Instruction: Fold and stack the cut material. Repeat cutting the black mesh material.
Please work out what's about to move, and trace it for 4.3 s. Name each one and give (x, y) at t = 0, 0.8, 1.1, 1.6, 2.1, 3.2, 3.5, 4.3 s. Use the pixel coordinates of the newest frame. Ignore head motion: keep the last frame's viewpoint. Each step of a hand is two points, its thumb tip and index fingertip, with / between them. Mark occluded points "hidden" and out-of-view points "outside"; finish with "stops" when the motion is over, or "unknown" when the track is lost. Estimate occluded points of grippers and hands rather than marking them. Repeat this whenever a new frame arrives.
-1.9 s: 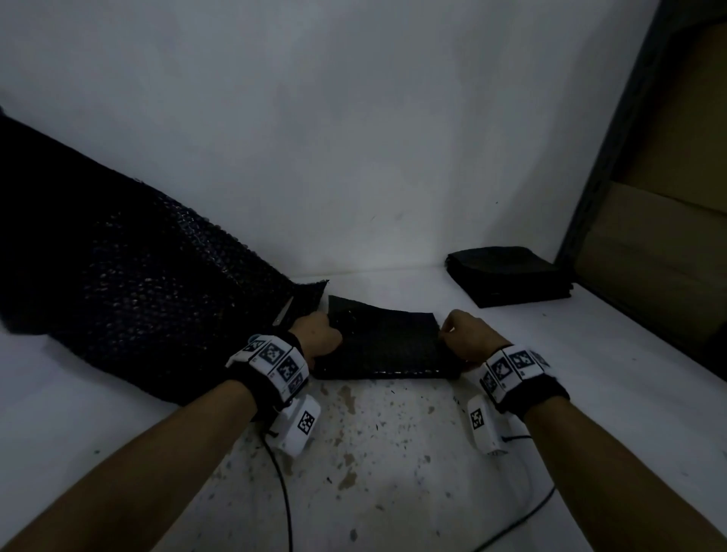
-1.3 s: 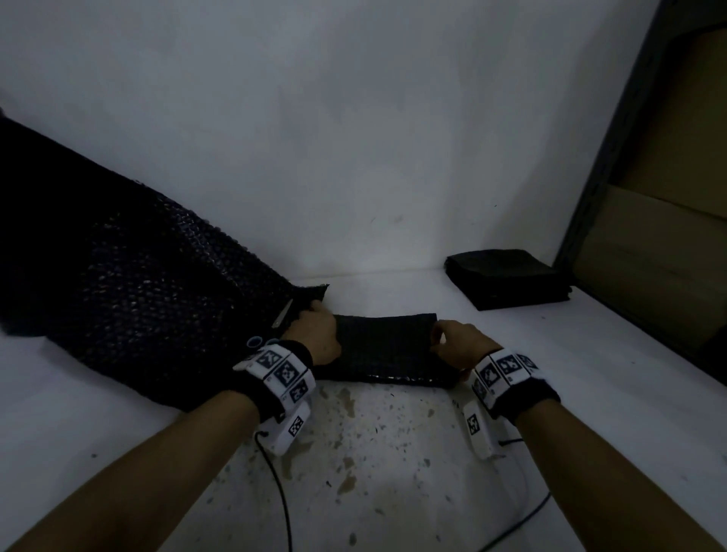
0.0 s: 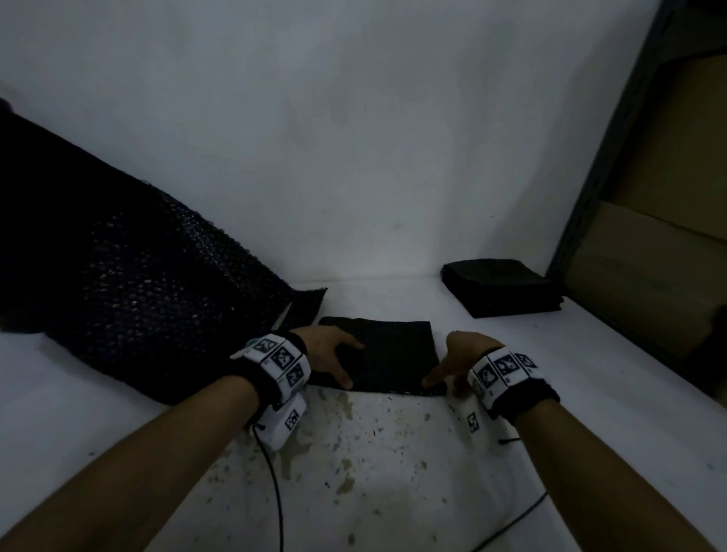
folded black mesh piece: (382, 356) (431, 283) (472, 254) (499, 251) (497, 272) (492, 275) (488, 274) (495, 270)
left hand: (352, 386)/(361, 344) (402, 310)/(366, 314) (444, 283)/(443, 280) (483, 275)/(473, 263) (486, 287)/(463, 270) (495, 297)/(475, 271) (471, 272)/(451, 260) (259, 349)/(254, 336)
right hand: (423, 380)/(447, 360) (465, 278)/(453, 272) (513, 255)/(500, 252) (544, 263)/(559, 252) (546, 287)/(543, 286) (491, 282)/(497, 270) (498, 257)/(491, 258) (304, 329)/(307, 331)

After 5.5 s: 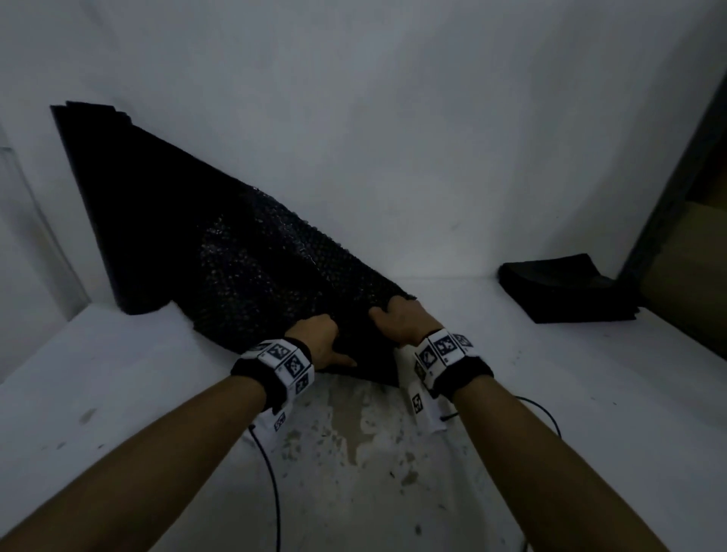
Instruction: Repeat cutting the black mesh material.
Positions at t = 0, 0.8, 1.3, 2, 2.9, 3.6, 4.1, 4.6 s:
roll of black mesh sheet: (233, 259) (245, 245) (244, 282) (254, 267) (251, 253) (258, 252) (268, 264) (265, 269)
scissors: hidden hidden hidden (440, 310) (422, 307) (436, 319) (436, 322) (424, 294)
left hand: (356, 362)/(330, 352) (355, 348)/(358, 292) (364, 360)/(350, 317) (388, 338)/(375, 296) (380, 361)/(375, 315) (369, 340)/(365, 285) (374, 332)/(359, 284) (393, 353)/(392, 304)
right hand: (371, 307)/(390, 313) (421, 331)/(440, 304) (433, 336)/(448, 322) (431, 316)/(441, 321) (407, 325)/(435, 300) (428, 342)/(448, 316) (430, 344)/(449, 311) (417, 314)/(435, 295)

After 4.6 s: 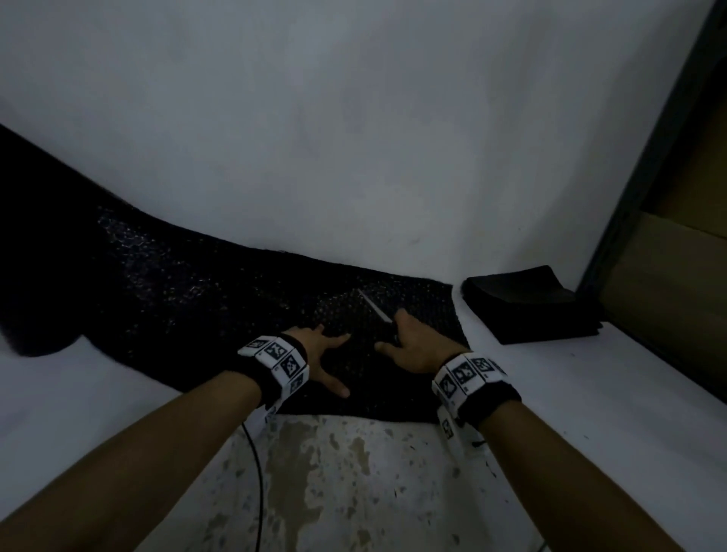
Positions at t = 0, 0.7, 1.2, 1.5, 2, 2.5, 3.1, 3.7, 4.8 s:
roll of black mesh sheet: (199, 296) (199, 287) (189, 289) (184, 293) (189, 289) (197, 290) (205, 292) stops
scissors: (384, 316) (397, 308) (392, 351) (387, 371) (394, 394) (414, 430) (397, 418) (395, 408) (395, 416)
left hand: (348, 393)/(348, 332) (347, 414)/(354, 362) (349, 416)/(341, 371) (346, 416)/(345, 401) (355, 394)/(357, 392) (370, 383)/(370, 390) (377, 381)/(376, 382) (376, 377)/(376, 379) (372, 382)/(371, 381)
right hand: (375, 344)/(395, 320) (395, 320)/(401, 338) (400, 355)/(394, 376) (397, 389)/(388, 390) (395, 404)/(388, 417) (411, 417)/(405, 451) (391, 406)/(387, 440) (394, 400)/(387, 432) (391, 419)/(384, 437)

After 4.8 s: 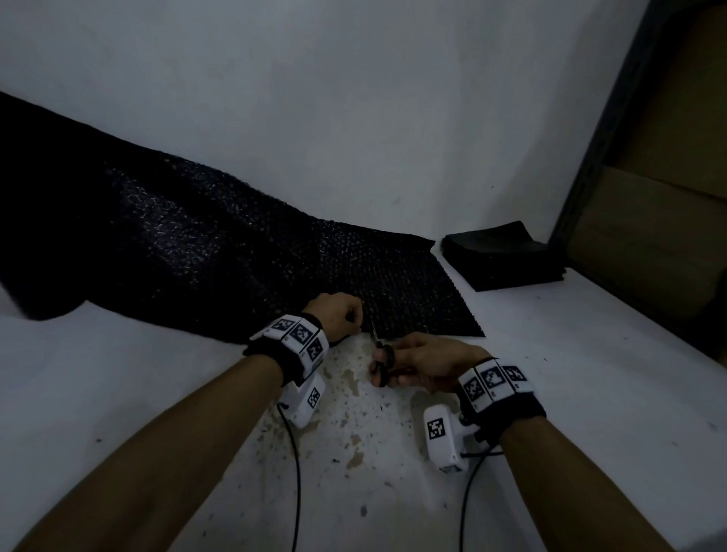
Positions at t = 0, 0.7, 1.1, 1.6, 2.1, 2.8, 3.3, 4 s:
scissors: (379, 348) (373, 337) (372, 330) (373, 340) (371, 330) (370, 331) (373, 328) (369, 315)
left hand: (359, 325)/(358, 324) (359, 323)/(358, 324) (356, 319)/(357, 321) (358, 320)/(356, 322) (354, 321)/(356, 322) (354, 319)/(352, 321) (359, 317)/(356, 303) (354, 324)/(353, 307)
right hand: (376, 349)/(371, 367) (365, 329)/(363, 356) (365, 323)/(362, 349) (367, 332)/(365, 351) (361, 323)/(360, 351) (363, 324)/(363, 346) (362, 325)/(364, 345) (358, 311)/(363, 337)

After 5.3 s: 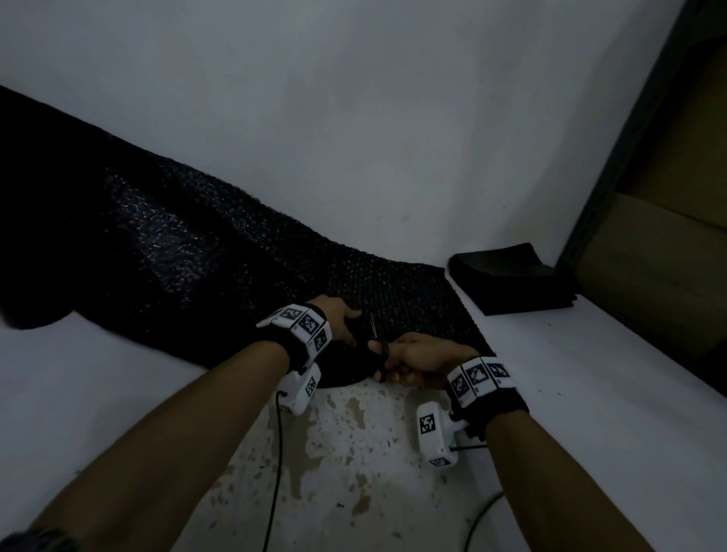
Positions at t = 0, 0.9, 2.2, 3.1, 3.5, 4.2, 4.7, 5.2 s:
scissors: (378, 345) (375, 332) (373, 327) (375, 331) (374, 325) (372, 322) (377, 326) (371, 322)
left hand: (358, 340)/(357, 309) (356, 340)/(356, 309) (355, 351)/(357, 332) (359, 340)/(359, 323) (361, 341)/(360, 325) (359, 340)/(356, 328) (361, 317)/(363, 303) (363, 331)/(359, 299)
right hand: (364, 341)/(373, 374) (359, 329)/(371, 353) (361, 324)/(368, 345) (365, 330)/(370, 358) (366, 324)/(375, 350) (364, 321)/(373, 346) (371, 329)/(375, 350) (362, 322)/(366, 344)

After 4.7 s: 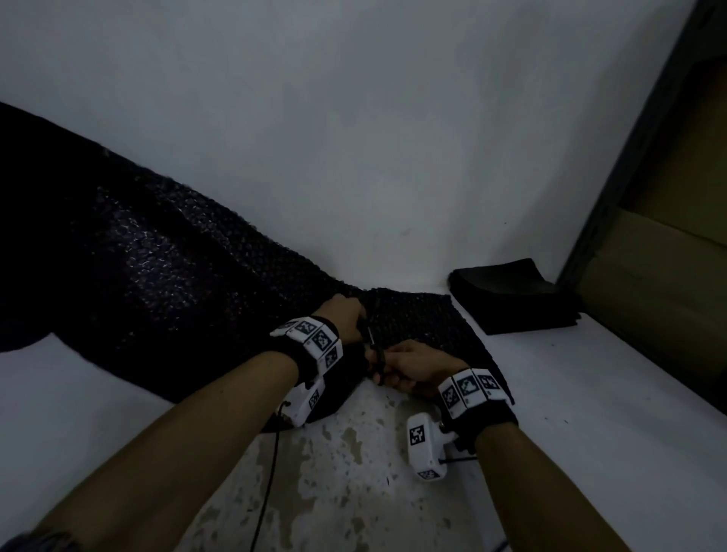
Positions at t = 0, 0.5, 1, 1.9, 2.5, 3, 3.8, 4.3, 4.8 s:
roll of black mesh sheet: (182, 285) (178, 286) (176, 285) (173, 285) (169, 282) (169, 286) (168, 292) stops
scissors: (375, 348) (369, 344) (370, 335) (367, 333) (368, 328) (366, 320) stops
left hand: (358, 337)/(361, 321) (361, 352)/(356, 317) (362, 355)/(356, 316) (345, 328)/(353, 313) (358, 338)/(355, 323) (357, 337)/(352, 328) (355, 333)/(356, 302) (356, 331)/(355, 300) (355, 328)/(353, 306)
right hand: (369, 352)/(373, 374) (360, 344)/(363, 367) (360, 332)/(365, 362) (357, 332)/(367, 356) (359, 325)/(366, 351) (356, 318)/(365, 342) (360, 321)/(368, 340) (356, 319)/(367, 340) (356, 315)/(368, 337)

